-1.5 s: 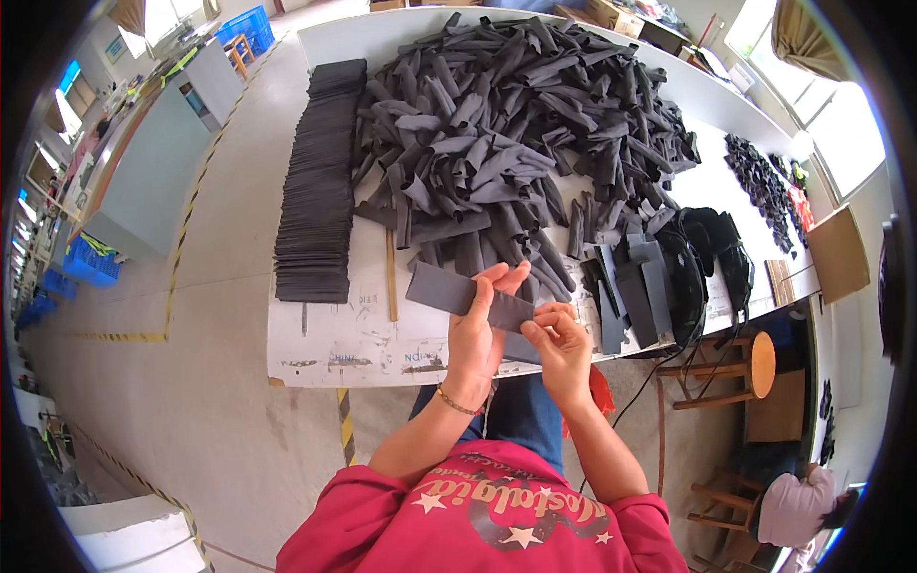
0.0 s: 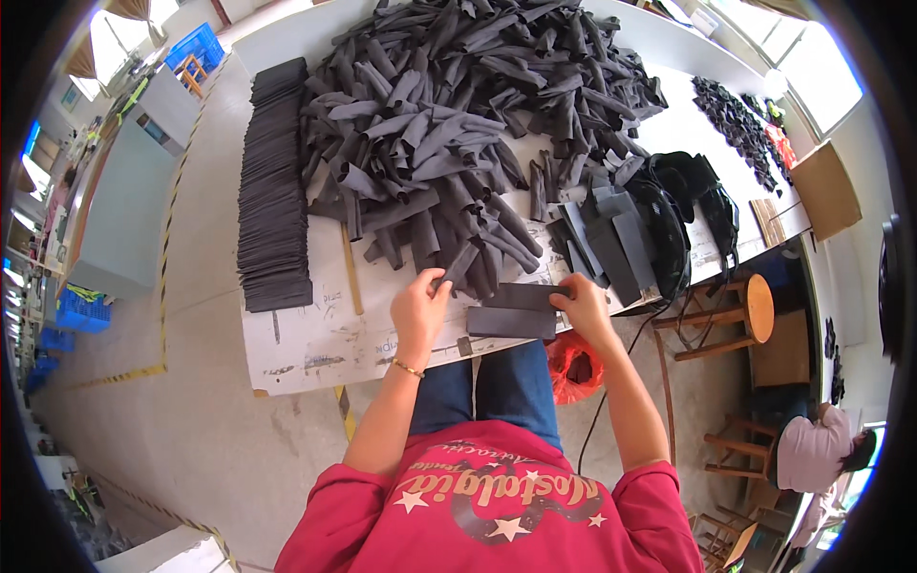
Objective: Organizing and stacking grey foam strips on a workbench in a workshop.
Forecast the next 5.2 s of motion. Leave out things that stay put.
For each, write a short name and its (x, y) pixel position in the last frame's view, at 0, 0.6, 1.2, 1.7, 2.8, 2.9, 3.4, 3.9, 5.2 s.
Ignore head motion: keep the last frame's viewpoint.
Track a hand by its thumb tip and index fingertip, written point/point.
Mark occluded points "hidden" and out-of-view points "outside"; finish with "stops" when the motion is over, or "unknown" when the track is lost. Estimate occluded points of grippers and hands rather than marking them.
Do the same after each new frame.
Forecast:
grey fabric sleeve: (458, 266) (467, 273) (441, 282) (441, 282) (439, 277) (443, 278) (421, 285) (416, 286) (426, 290)
dark flat insert strip: hidden hidden hidden (599, 263) (499, 302) (499, 299) (480, 316) (474, 312) hidden
left hand: (451, 286)/(439, 277) (451, 294)/(435, 270) (446, 283)/(460, 271) (450, 284)/(463, 274) (448, 267)/(452, 267) (452, 270)/(455, 268) (459, 274)/(470, 265) (454, 278)/(464, 278) (429, 272)/(453, 256)
right hand: (555, 298)/(566, 285) (507, 284)/(503, 285) (612, 280)/(620, 265) (614, 277)/(615, 266) (519, 317)/(513, 297) (521, 314)/(514, 294) (476, 328)/(479, 300) (479, 333)/(486, 315) (486, 318)/(492, 313)

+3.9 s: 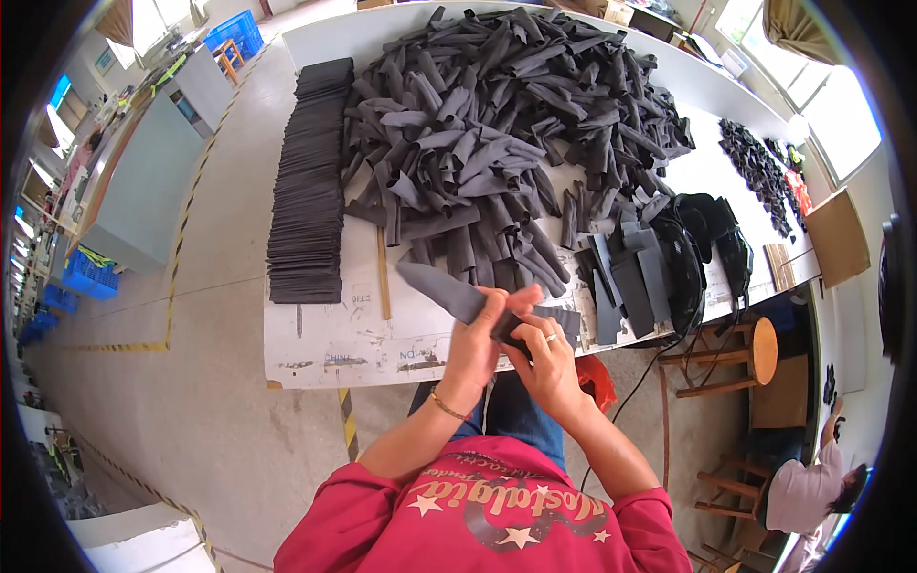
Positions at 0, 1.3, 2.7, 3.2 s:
grey fabric sleeve: (456, 297) (464, 301) (489, 313) (503, 323)
left hand: (493, 293)/(502, 294) (472, 285)/(494, 272) (449, 288)/(461, 282) (461, 290)/(473, 286)
right hand: (508, 348)/(519, 332) (517, 335)/(525, 330) (537, 317)/(537, 316) (539, 345)/(546, 330)

